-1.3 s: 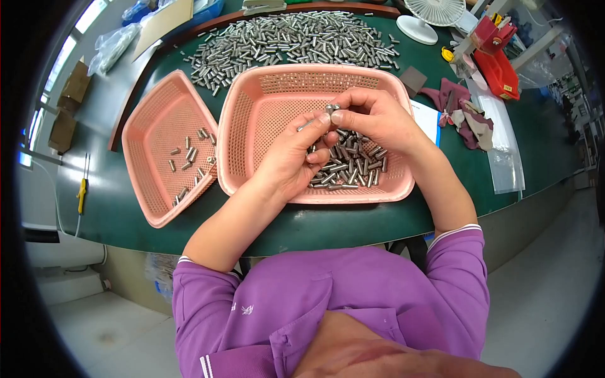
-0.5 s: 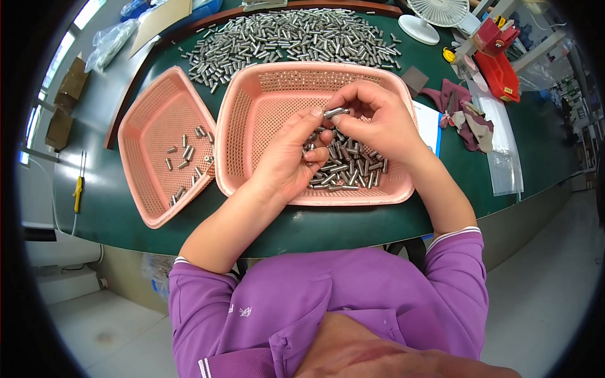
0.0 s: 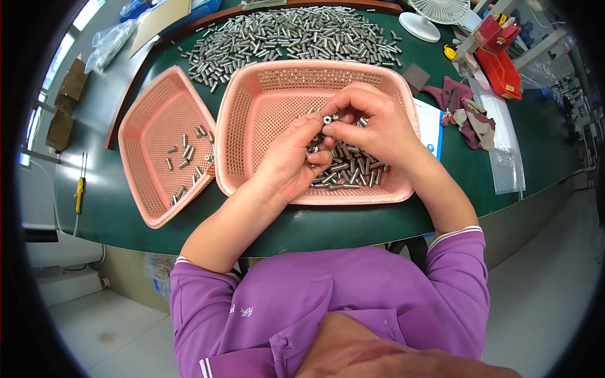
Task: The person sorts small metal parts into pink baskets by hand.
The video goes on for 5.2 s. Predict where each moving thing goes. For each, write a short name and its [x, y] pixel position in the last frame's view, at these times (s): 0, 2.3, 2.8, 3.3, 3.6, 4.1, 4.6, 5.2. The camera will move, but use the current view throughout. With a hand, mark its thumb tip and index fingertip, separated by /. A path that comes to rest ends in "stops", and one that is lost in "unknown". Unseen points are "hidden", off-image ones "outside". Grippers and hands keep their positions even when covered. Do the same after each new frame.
handful of small metal cylinders: [321, 130] [313, 137] [317, 138] [321, 128] [321, 129] [321, 130] [320, 131] [304, 133]
left hand: [319, 118]/[329, 114] [303, 113]/[318, 120] [309, 110]/[330, 117] [322, 117]/[328, 114] [320, 117]/[328, 117] [321, 121]/[329, 118] [320, 119]/[328, 113] [281, 106]/[308, 107]
right hand: [332, 129]/[329, 113] [335, 124]/[331, 114] [334, 136]/[325, 122] [335, 119]/[329, 106] [336, 120]/[330, 103] [333, 122]/[324, 97] [335, 122]/[328, 104] [332, 137]/[323, 130]

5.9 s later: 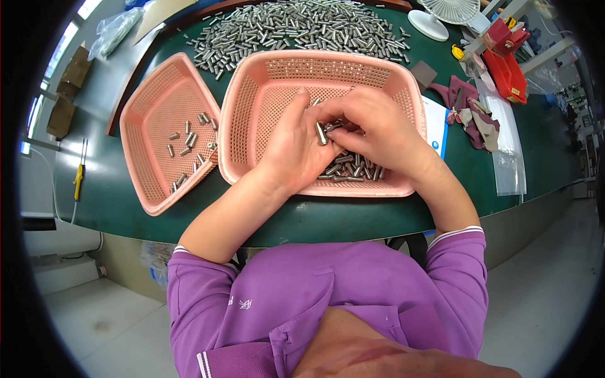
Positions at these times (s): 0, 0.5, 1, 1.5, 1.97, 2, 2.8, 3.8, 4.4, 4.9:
handful of small metal cylinders: [325, 130] [341, 105] [341, 105] [317, 115] [330, 120] [330, 121] [325, 116] [326, 120] hidden hidden
handful of small metal cylinders: [191, 140] [191, 140] [191, 140] [191, 140] [191, 140] [191, 140] [191, 140] [191, 140] [191, 140] [205, 126]
left hand: [305, 91]/[349, 99] [336, 107]/[342, 102] [335, 105]/[343, 100] [309, 95]/[324, 89] [326, 117]/[338, 93] [328, 120]/[341, 93] [336, 127]/[316, 80] [331, 128]/[307, 56] [303, 122]/[307, 87] [207, 128]/[202, 115]
right hand: [337, 135]/[324, 115] [347, 101]/[345, 75] [344, 106]/[335, 74] [350, 99]/[344, 88] [342, 118]/[338, 107] [341, 121]/[337, 109] [343, 116]/[335, 96] [344, 117]/[336, 92] [357, 89]/[353, 70] [348, 98]/[343, 81]

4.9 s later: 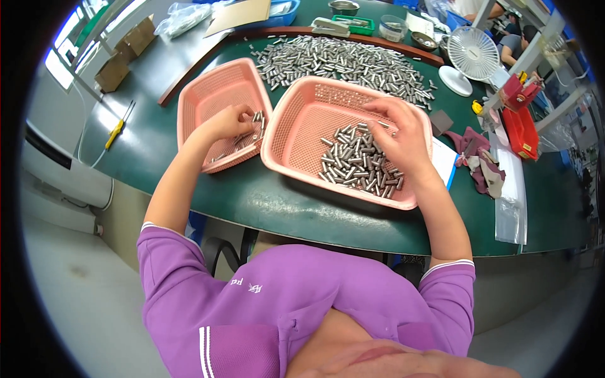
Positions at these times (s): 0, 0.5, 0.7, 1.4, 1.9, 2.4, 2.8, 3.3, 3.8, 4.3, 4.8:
handful of small metal cylinders: [251, 125] [252, 132] [253, 134] [251, 139] [245, 132] [239, 125] [234, 119] [342, 110] [342, 118] [348, 126] [351, 128]
left hand: [253, 126]/[251, 115] [251, 146]/[261, 124] [257, 145]/[264, 127] [270, 130]/[268, 130] [266, 135]/[266, 135] [261, 142]/[263, 135] [239, 113]/[243, 106] [338, 92]/[349, 94] [340, 102]/[347, 99] [349, 109]/[362, 108] [346, 108]/[364, 110]
right hand: [373, 123]/[371, 109] [372, 124]/[369, 113] [371, 125]/[369, 113] [372, 125]/[368, 114] [369, 126]/[366, 117] [369, 128]/[364, 120] [368, 128]/[364, 121] [360, 135]/[355, 116] [365, 133]/[364, 118] [370, 128]/[364, 115] [361, 138]/[360, 112]

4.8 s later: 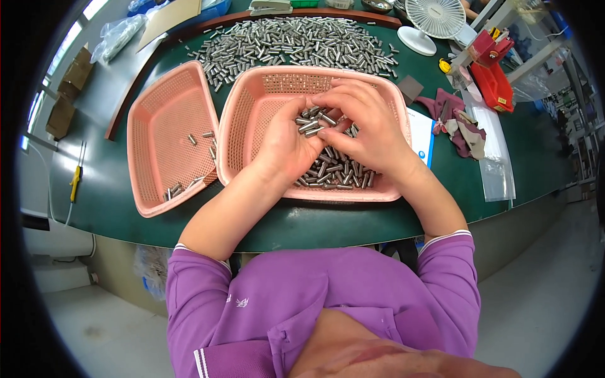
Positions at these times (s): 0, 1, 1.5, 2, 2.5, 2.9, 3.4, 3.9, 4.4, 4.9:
handful of small metal cylinders: [313, 122] [318, 132] [318, 126] [320, 130] [321, 128] [326, 122] [326, 124] [327, 126] [327, 126] [310, 126]
left hand: [302, 98]/[324, 96] [312, 110]/[331, 107] [312, 103]/[328, 103] [320, 102]/[325, 104] [323, 105]/[324, 100] [326, 106]/[328, 100] [328, 105]/[334, 100] [328, 104]/[335, 105] unknown
right hand: [327, 129]/[321, 101] [335, 129]/[329, 114] [338, 117]/[336, 104] [339, 114]/[324, 92] [340, 111]/[330, 94] [338, 107]/[331, 93] [337, 107]/[334, 92] [337, 108]/[335, 95] [337, 109]/[335, 97] [346, 102]/[349, 92]

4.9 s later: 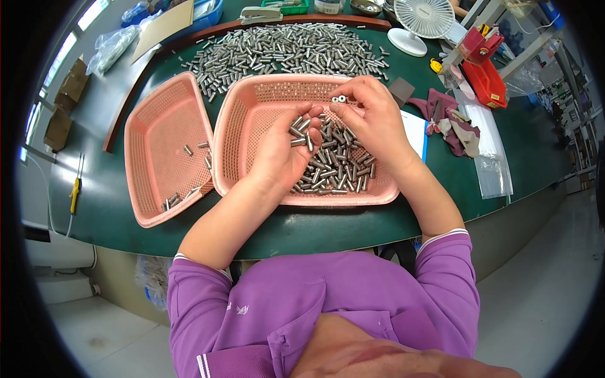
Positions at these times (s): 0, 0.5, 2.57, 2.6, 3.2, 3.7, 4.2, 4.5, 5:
handful of small metal cylinders: [302, 132] [296, 128] [322, 121] [323, 121] [321, 117] [323, 116] [301, 115] [296, 114] [311, 114]
left hand: [298, 106]/[310, 105] [277, 102]/[298, 102] [312, 113]/[325, 106] [314, 114]/[325, 106] [323, 116]/[324, 111] [311, 111]/[314, 104] [294, 100]/[306, 97] [283, 100]/[299, 92] [299, 107]/[314, 87]
right hand: [337, 107]/[339, 97] [324, 130]/[315, 119] [327, 124]/[322, 102] [328, 121]/[324, 98] [330, 116]/[328, 87] [328, 118]/[321, 100] [349, 87]/[338, 89] [329, 112]/[335, 110] [323, 126]/[333, 113]

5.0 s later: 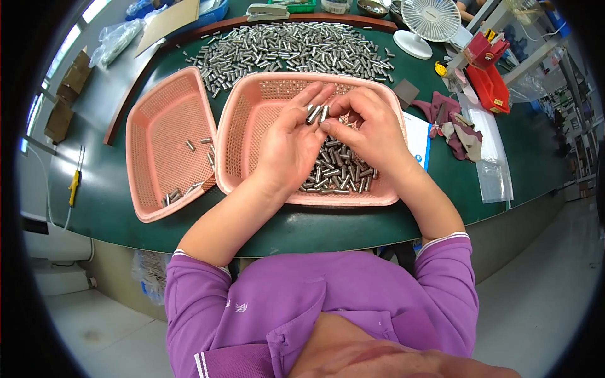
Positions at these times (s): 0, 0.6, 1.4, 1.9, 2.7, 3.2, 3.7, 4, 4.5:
handful of small metal cylinders: [316, 113] [316, 120] [314, 120] [314, 122] [317, 127] [323, 129] [357, 91] [355, 96] hidden
left hand: [305, 106]/[319, 87] [309, 117]/[320, 86] [314, 131]/[315, 81] [313, 133]/[314, 80] [320, 144]/[323, 84] [316, 132]/[321, 89] [313, 121]/[319, 93] [313, 118]/[318, 94] [189, 133]/[190, 120]
right hand: [328, 126]/[338, 113] [327, 135]/[337, 122] [324, 134]/[337, 124] [324, 135]/[338, 124] [322, 140]/[320, 117] [328, 138]/[322, 123] [366, 93]/[357, 82] [362, 90]/[349, 89] [332, 154]/[326, 144]

